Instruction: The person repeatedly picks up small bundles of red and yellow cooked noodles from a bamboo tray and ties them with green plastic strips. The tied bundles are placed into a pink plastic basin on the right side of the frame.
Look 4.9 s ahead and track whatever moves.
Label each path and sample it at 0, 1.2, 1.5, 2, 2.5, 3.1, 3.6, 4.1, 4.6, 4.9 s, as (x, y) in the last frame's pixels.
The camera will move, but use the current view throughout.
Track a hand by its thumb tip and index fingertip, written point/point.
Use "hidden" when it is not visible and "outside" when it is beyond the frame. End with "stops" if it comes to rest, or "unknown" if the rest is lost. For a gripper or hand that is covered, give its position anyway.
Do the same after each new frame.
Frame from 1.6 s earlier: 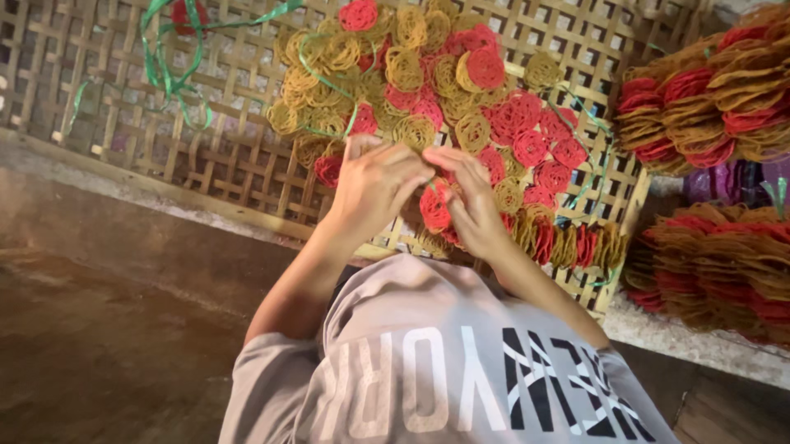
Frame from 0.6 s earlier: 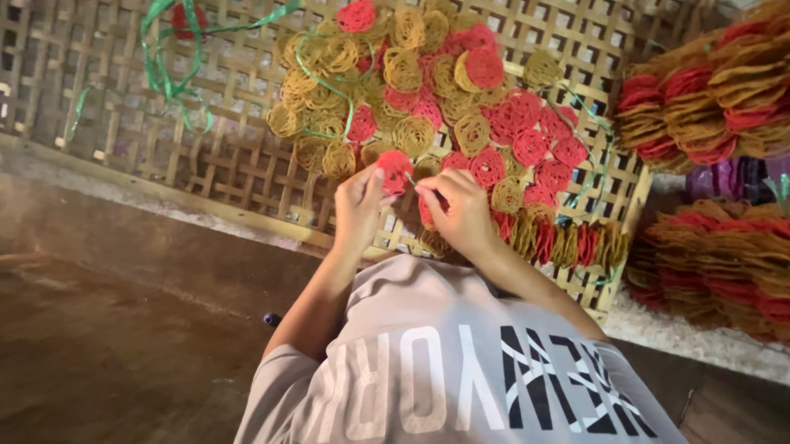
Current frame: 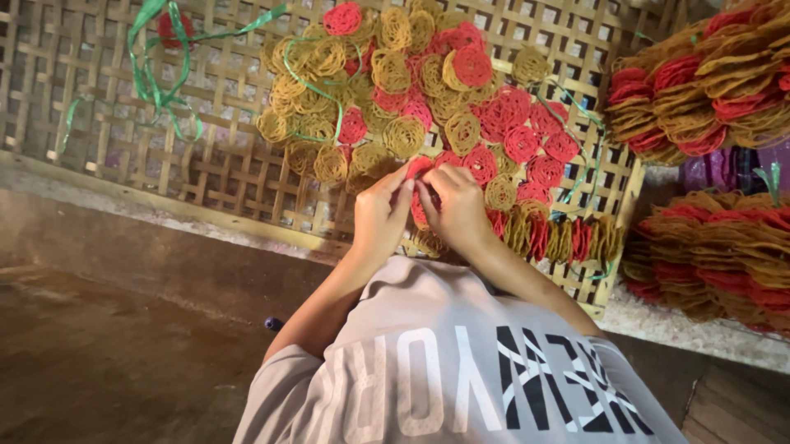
string of red and yellow noodle crackers: (525, 232) (521, 227) (529, 220) (537, 217) (540, 213) (540, 210) (539, 209) (545, 210) (556, 210) (553, 210)
red round noodle cracker: (418, 169) (417, 163) (421, 166) (420, 154) (433, 151) (438, 152) (434, 172) (448, 193) hidden hidden
red round noodle cracker: (473, 65) (473, 65) (473, 65) (473, 65) (473, 65) (473, 65) (473, 65) (473, 65) (514, 47) (472, 55)
left hand: (410, 183)/(413, 159) (408, 177)/(413, 155) (411, 178)/(419, 155) (416, 160)/(418, 149) (419, 166)/(422, 145) (425, 169)/(429, 151) (427, 167)/(431, 161) (460, 156)/(461, 142) (486, 79)/(514, 38) (468, 72)/(474, 57)
right hand: (418, 185)/(425, 184) (419, 175)/(423, 169) (431, 172)/(431, 157) (427, 173)/(431, 160) (441, 167)/(442, 162) (438, 161)/(457, 154) (436, 172)/(441, 158) (455, 179)/(454, 177) (476, 175)/(472, 174) (475, 168)/(471, 165)

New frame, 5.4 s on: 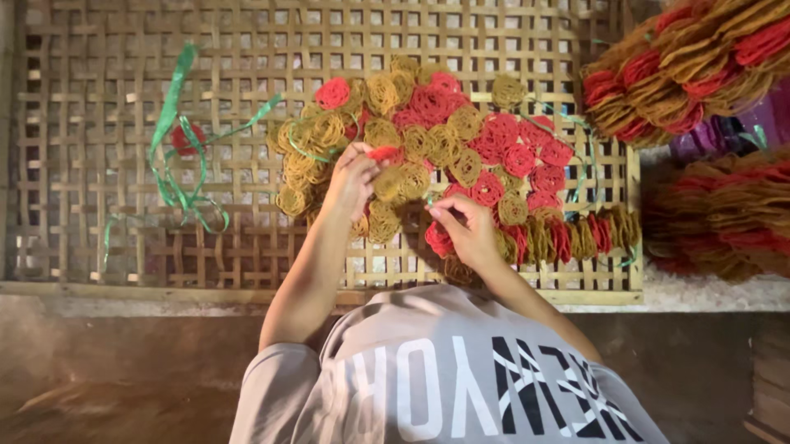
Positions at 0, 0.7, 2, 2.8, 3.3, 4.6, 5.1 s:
string of red and yellow noodle crackers: (533, 239) (534, 241) (534, 243) (535, 240) (538, 237) (501, 221) (505, 233)
red round noodle cracker: (384, 154) (420, 196) (445, 231) hidden hidden hidden hidden
red round noodle cracker: hidden hidden hidden (432, 166) (451, 190) hidden hidden
left hand: (371, 162)/(366, 160) (411, 206)/(424, 197) (449, 194)/(459, 183) (418, 172)/(423, 154) (437, 198)/(448, 179) (334, 177)/(335, 174) (327, 180)/(328, 174)
right hand: (436, 212)/(431, 210) (429, 212)/(440, 207) (451, 214)/(445, 216) (443, 194)/(441, 196) (445, 193)/(443, 198) (633, 259)/(631, 263) (680, 271)/(674, 275)

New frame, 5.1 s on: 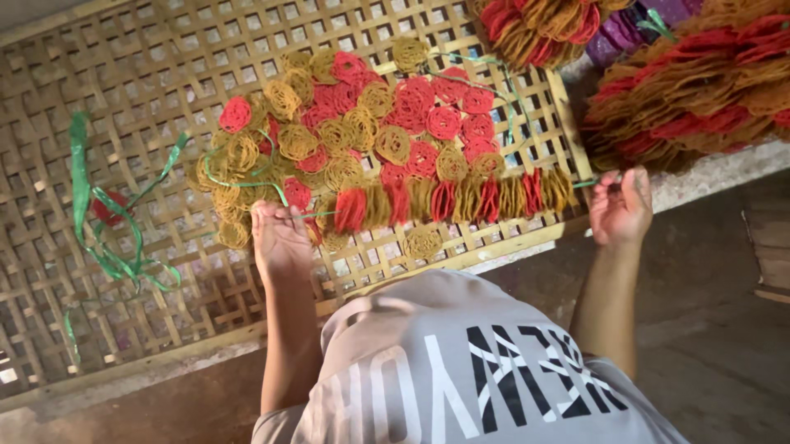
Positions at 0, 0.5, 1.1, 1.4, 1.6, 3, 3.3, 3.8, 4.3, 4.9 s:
string of red and yellow noodle crackers: (451, 200) (444, 201) (443, 191) (445, 192) (444, 195) (440, 197) (439, 193) (447, 206) (449, 223) (455, 223)
left hand: (262, 214)/(261, 208) (325, 177)/(327, 172) (469, 154)/(471, 155) (476, 153)/(482, 155) (477, 155)/(483, 150) (434, 144)/(444, 141) (400, 132)/(394, 113) (391, 157)/(400, 159) (488, 194)/(493, 197) (487, 184)/(507, 172)
right hand: (632, 172)/(628, 178) (574, 162)/(572, 159) (484, 125)/(486, 119) (498, 157)/(506, 140) (498, 154)/(498, 151) (483, 214)/(472, 213) (484, 237)/(477, 236) (529, 234)/(526, 233) (518, 180)/(511, 174) (515, 179)/(520, 180)

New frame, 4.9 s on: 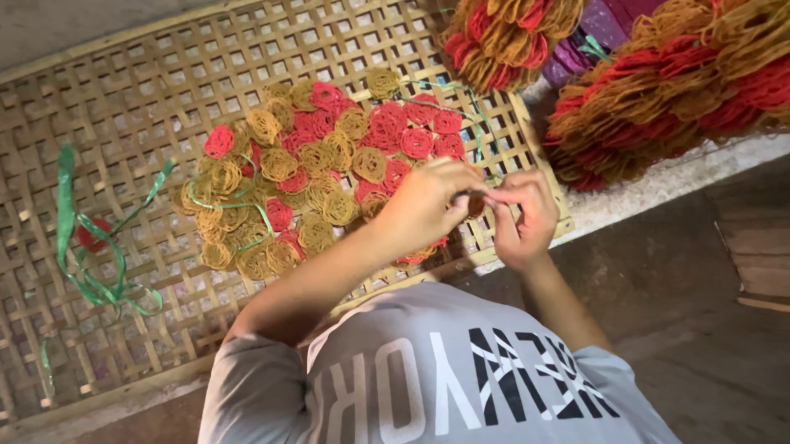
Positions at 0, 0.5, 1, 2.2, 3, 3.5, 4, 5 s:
string of red and yellow noodle crackers: (438, 237) (435, 229) (459, 231) (459, 231) (463, 224) (456, 212) (443, 224) (443, 219)
left hand: (467, 200)/(484, 187) (452, 194)/(462, 188) (465, 212)/(472, 205) (481, 211)/(489, 205) (485, 203)/(492, 197) (442, 162)/(446, 152) (438, 207)/(449, 195) (415, 196)/(419, 200)
right hand: (493, 195)/(497, 195) (460, 217)/(469, 195) (479, 220)/(498, 214) (474, 224)/(485, 218) (495, 220)/(515, 206) (502, 241)/(499, 237) (475, 187)/(469, 188) (507, 228)/(500, 238)

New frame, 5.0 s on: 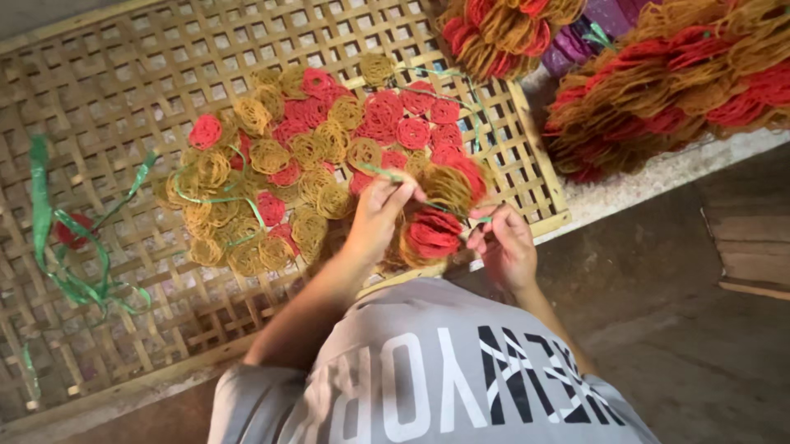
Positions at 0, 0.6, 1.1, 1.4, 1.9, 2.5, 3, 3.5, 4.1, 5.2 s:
string of red and yellow noodle crackers: (438, 212) (446, 219) (441, 229) (437, 220) (423, 221) (425, 213) (418, 212) (389, 181) (421, 165) outside
left hand: (409, 189)/(413, 194) (447, 193)/(456, 192) (450, 201)/(459, 191) (445, 197)/(453, 186) (433, 195)/(440, 189) (424, 178)/(428, 168) (390, 175)/(421, 193) (293, 162)/(346, 147) (388, 146)/(404, 131) (317, 212)/(321, 193)
right hand: (503, 220)/(496, 230) (477, 187)/(477, 192) (472, 198)/(462, 189) (463, 181)/(461, 179) (437, 208)/(450, 202) (453, 202)/(454, 200) (429, 226)/(431, 212) (440, 206)/(455, 157) (462, 172)/(429, 149) outside

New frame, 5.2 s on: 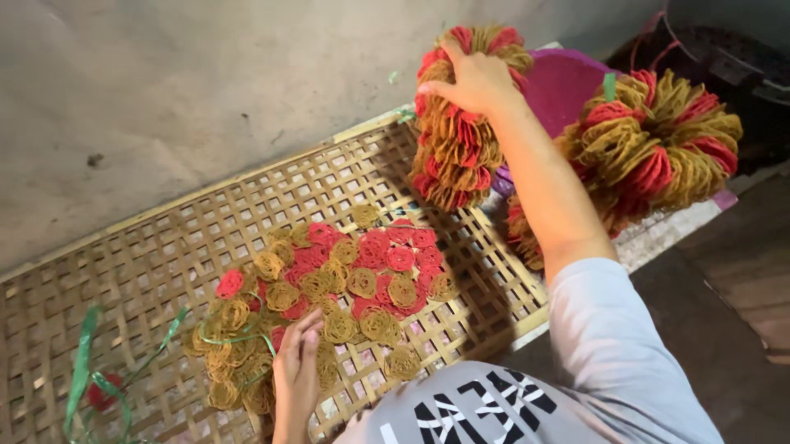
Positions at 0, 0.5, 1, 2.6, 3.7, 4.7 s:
green plastic strip: (136, 372) (136, 372) (136, 372) (320, 348) (292, 357) (348, 386)
left hand: (312, 331)/(316, 314) (319, 347)/(316, 325) (200, 408)/(182, 401) outside (312, 387)/(316, 383) (275, 378)/(235, 366)

